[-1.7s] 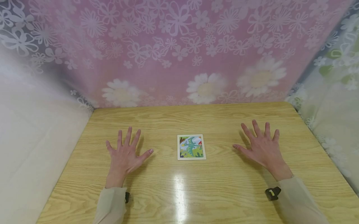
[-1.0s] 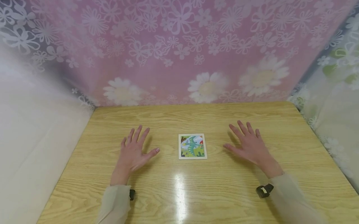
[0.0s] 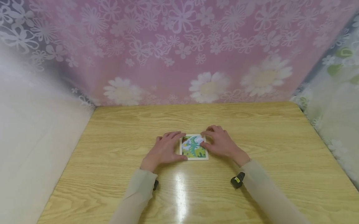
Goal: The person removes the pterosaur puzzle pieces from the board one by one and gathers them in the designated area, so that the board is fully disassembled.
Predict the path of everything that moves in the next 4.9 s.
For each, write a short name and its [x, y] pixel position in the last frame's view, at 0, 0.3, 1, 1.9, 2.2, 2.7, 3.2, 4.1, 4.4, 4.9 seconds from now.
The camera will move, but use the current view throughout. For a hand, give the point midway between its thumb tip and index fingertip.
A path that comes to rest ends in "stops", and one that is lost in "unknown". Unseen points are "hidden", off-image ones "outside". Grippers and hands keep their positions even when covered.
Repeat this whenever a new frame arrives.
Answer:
white and red corner puzzle piece: [200, 140] [200, 140] [200, 139] [200, 139] [199, 139] [199, 138] [200, 137] [218, 130] stops
left hand: [190, 145] [190, 146] [190, 146] [200, 142] [200, 142] [200, 143] [200, 143] [199, 148] stops
right hand: [204, 140] [203, 140] [204, 138] [203, 138] [203, 139] [204, 138] [206, 133] [222, 128] [222, 128] [213, 136]

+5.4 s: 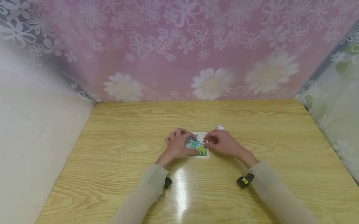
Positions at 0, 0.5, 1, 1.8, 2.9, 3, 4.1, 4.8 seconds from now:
teal, red and green edge puzzle piece: [203, 144] [202, 145] [202, 144] [202, 144] [220, 136] [222, 134] [231, 127] [232, 127]
right hand: [209, 143] [208, 144] [208, 144] [207, 143] [226, 134] [228, 133] [238, 125] [226, 133]

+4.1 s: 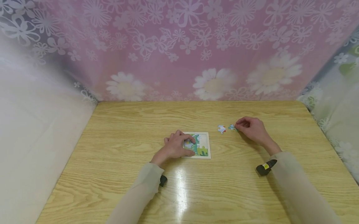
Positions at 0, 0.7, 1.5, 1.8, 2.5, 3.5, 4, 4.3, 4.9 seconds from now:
green leafy corner puzzle piece: [204, 152] [204, 152] [204, 152] [203, 151] [203, 151] [210, 147] [223, 143] [229, 140] [243, 132]
right hand: [239, 125] [227, 134] [210, 150] [207, 151] [208, 150] [215, 143] [226, 138] [234, 135] [248, 126]

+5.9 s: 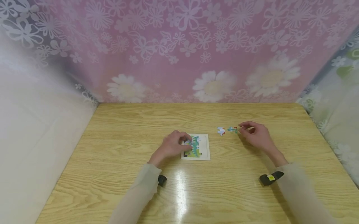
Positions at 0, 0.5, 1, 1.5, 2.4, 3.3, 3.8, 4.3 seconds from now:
white and teal edge puzzle piece: [195, 139] [195, 139] [195, 139] [195, 139] [196, 138] [196, 138] [212, 139] [222, 140]
right hand: [242, 128] [219, 135] [206, 138] [204, 140] [201, 138] [203, 136] [220, 137] [228, 138]

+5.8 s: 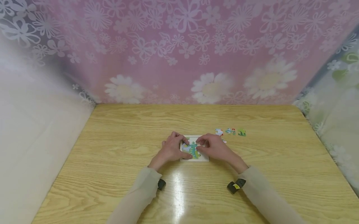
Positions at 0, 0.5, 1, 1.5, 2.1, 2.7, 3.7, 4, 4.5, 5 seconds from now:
teal dinosaur-body puzzle piece: [194, 147] [193, 148] [194, 147] [194, 147] [194, 146] [211, 142] [233, 143] stops
right hand: [201, 146] [200, 147] [199, 147] [199, 145] [199, 145] [215, 141] [239, 139] [239, 139] [230, 140] [212, 147]

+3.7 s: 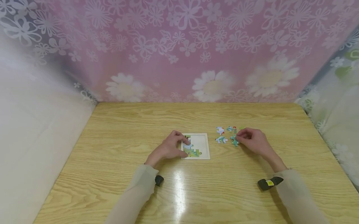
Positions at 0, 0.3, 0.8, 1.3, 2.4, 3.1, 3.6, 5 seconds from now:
lime green and teal edge puzzle piece: [195, 154] [195, 154] [195, 154] [195, 154] [193, 154] [194, 152] [194, 153] [214, 146]
right hand: [240, 137] [240, 137] [231, 138] [213, 145] [201, 153] [201, 152] [201, 153] [220, 144]

